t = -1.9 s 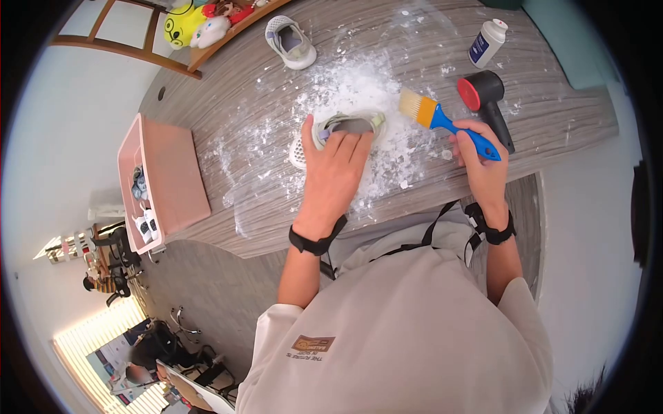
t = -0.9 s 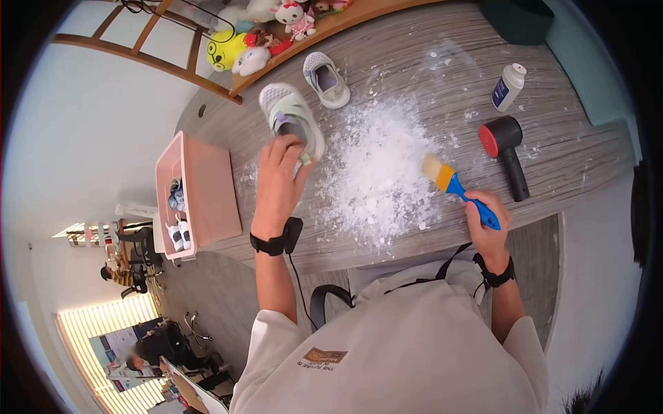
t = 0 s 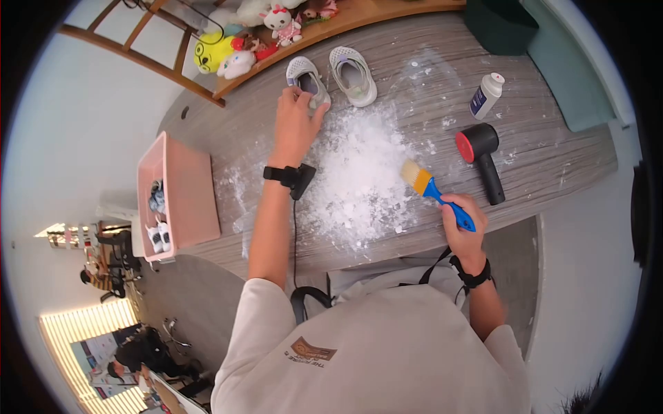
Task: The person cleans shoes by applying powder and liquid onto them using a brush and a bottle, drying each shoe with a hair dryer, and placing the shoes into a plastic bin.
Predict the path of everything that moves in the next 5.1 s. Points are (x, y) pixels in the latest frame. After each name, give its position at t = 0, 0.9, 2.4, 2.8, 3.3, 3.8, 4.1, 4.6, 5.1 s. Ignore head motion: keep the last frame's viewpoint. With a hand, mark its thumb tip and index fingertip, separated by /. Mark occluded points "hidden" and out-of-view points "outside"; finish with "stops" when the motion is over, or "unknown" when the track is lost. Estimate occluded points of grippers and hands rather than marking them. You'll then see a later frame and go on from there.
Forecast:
white and pale green child's shoe: (308, 83) (336, 197) (336, 192) (336, 191) (334, 191) (336, 190) (338, 189) (331, 188) (331, 187)
blue-handled brush: (434, 191) (402, 223) (405, 158) (397, 182) (396, 183) (384, 206) (333, 244) (391, 184) (401, 176)
left hand: (326, 107)/(310, 98) (329, 230)/(311, 220) (332, 234)/(313, 204) (331, 234)/(313, 203) (329, 232)/(308, 202) (329, 232)/(309, 203) (331, 232)/(310, 206) (332, 226)/(306, 201) (332, 225)/(307, 201)
right hand: (445, 206)/(445, 198) (419, 231)/(416, 225) (420, 180)/(420, 164) (415, 199)/(413, 183) (413, 202)/(409, 190) (402, 220)/(396, 212) (353, 256)/(342, 248) (406, 203)/(400, 192) (414, 198)/(409, 186)

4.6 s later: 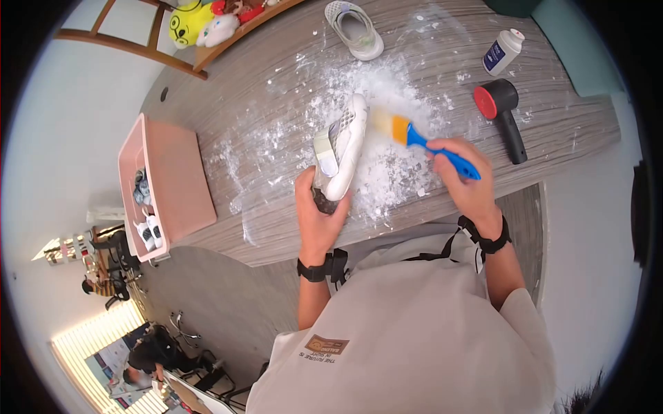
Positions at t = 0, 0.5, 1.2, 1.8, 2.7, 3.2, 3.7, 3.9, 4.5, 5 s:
white and pale green child's shoe: (340, 151) (341, 150) (366, 159) (362, 159) (355, 176) (328, 174) (356, 199) (355, 201) (348, 197) (359, 196)
blue-handled brush: (418, 140) (429, 131) (452, 141) (446, 152) (457, 158) (425, 184) (425, 165) (430, 167) (428, 151) (429, 133)
left hand: (346, 194)/(314, 167) (346, 193)/(316, 167) (353, 197)/(344, 176) (354, 174)/(347, 146) (355, 202)/(332, 167) (323, 189)/(288, 162) (345, 206)/(337, 173) (343, 204)/(338, 175) (338, 199)/(335, 171) (351, 205)/(355, 176)
right hand: (436, 162)/(430, 149) (444, 156)/(438, 142) (470, 149)/(461, 136) (466, 154)/(457, 146) (475, 150)/(466, 151) (445, 180)/(436, 174) (446, 169)/(438, 159) (453, 167)/(442, 159) (450, 147)/(440, 142) (450, 142)/(440, 134)

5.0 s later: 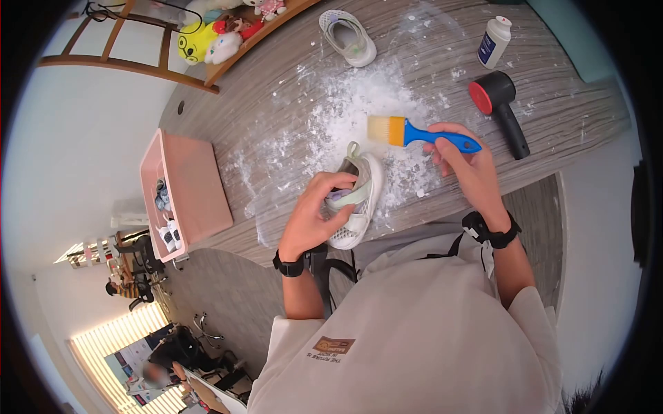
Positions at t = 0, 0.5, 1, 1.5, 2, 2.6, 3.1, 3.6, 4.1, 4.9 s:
white and pale green child's shoe: (355, 199) (352, 198) (350, 198) (344, 196) (341, 193) (336, 186) (337, 180) (345, 179) (346, 179) (340, 182)
blue-handled brush: (417, 135) (414, 137) (406, 149) (402, 142) (401, 141) (408, 143) (394, 163) (401, 157) (393, 171) (372, 139)
left hand: (348, 208)/(350, 179) (347, 206)/(345, 177) (343, 204)/(340, 175) (332, 200)/(329, 174) (330, 198)/(326, 173) (324, 193)/(317, 170) (328, 185)/(321, 167) (326, 193)/(319, 168) (329, 194)/(321, 170) (325, 194)/(314, 171)
right hand: (438, 141)/(429, 134) (434, 149)/(425, 139) (424, 155)/(416, 143) (422, 152)/(412, 138) (420, 151)/(411, 139) (430, 148)/(419, 142) (413, 164)/(403, 154) (421, 159)/(412, 154) (417, 170)/(406, 164) (393, 145)/(385, 137)

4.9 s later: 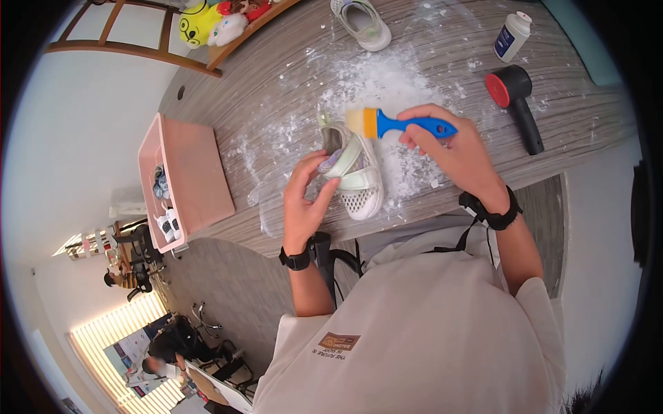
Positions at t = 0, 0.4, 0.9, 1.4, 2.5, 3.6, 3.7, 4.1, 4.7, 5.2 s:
white and pale green child's shoe: (352, 169) (353, 167) (346, 165) (342, 165) (338, 177) (348, 198) (348, 203) (354, 214) (349, 162) (348, 167)
blue-handled brush: (392, 124) (417, 142) (425, 144) (413, 167) (443, 157) (421, 144) (422, 171) (428, 143) (455, 77) (455, 77)
left hand: (336, 181)/(325, 157) (342, 185)/(329, 158) (348, 184)/(327, 161) (343, 185)/(325, 158) (341, 203)/(322, 186) (341, 215)/(320, 167) (340, 221)/(325, 172) (337, 228)/(342, 189) (334, 192)/(321, 164) (335, 208)/(321, 188)
right hand: (414, 131)/(405, 123) (440, 148)/(429, 143) (445, 150)/(435, 142) (438, 166)/(427, 156) (456, 147)/(447, 151) (449, 145)/(436, 146) (451, 150)/(437, 152) (456, 143)/(444, 137) (478, 141)/(471, 115) (476, 137)/(475, 115)

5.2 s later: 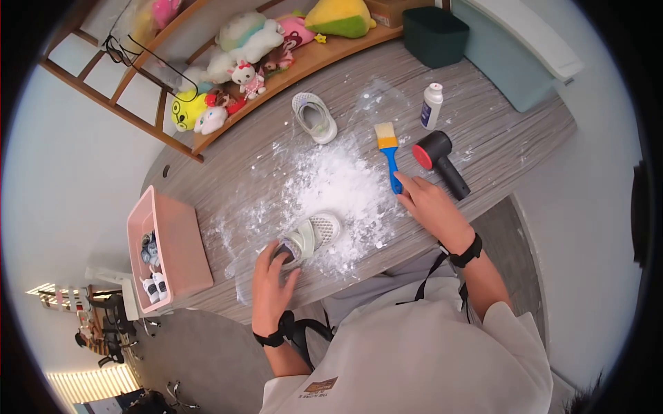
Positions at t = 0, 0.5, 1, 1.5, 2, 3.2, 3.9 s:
white and pale green child's shoe: (307, 239) (302, 249) (297, 262) (292, 264) (292, 256) stops
black and red hair dryer: (438, 158) (437, 155) (461, 150) (448, 154) (384, 195) (330, 249) (334, 216)
left hand: (299, 273)/(286, 257) (310, 281)/(291, 265) (310, 288)/(288, 273) (299, 286)/(275, 269) (302, 284)/(278, 266) stops
right hand: (404, 198)/(401, 181) (439, 175)/(451, 161) (460, 169)/(457, 170) (453, 173)/(451, 163) (386, 221)/(382, 206) (339, 264)/(327, 243) (343, 245)/(335, 219)

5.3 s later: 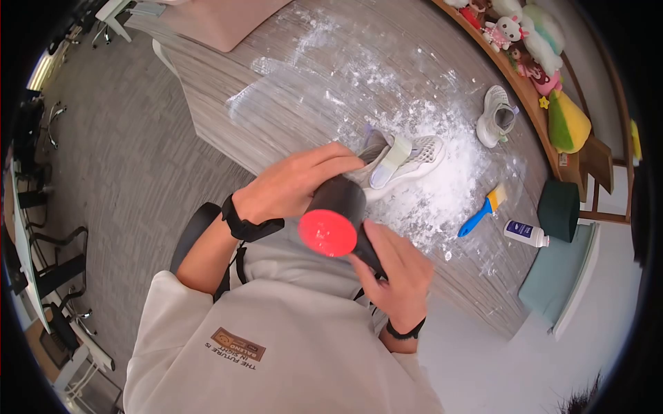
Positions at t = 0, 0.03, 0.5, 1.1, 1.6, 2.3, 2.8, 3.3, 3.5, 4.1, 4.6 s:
white and pale green child's shoe: (394, 165) (393, 164) (389, 160) (387, 178) (386, 181) (379, 193) (368, 197) (362, 189) (377, 224) stops
black and red hair dryer: (339, 224) (337, 226) (433, 203) (454, 212) (455, 204) (452, 221) (442, 243) (429, 248) (434, 243) (426, 263) (437, 255)
left hand: (334, 201)/(359, 166) (333, 201)/(358, 167) (342, 196)/(361, 154) (350, 199)/(368, 174) (347, 195)/(354, 181) (338, 229)/(343, 194) (349, 235)/(352, 212) (347, 217)/(347, 199) (355, 239)/(359, 224) (364, 240)/(365, 222) (360, 249)/(366, 238)
right hand: (357, 255)/(370, 223) (356, 257)/(366, 225) (422, 234)/(442, 213) (461, 235)/(462, 218) (463, 229)/(463, 212) (458, 251)/(461, 229) (445, 271)/(450, 245) (432, 279)/(437, 250) (440, 276)/(445, 244) (424, 291)/(441, 262) (429, 284)/(453, 259)

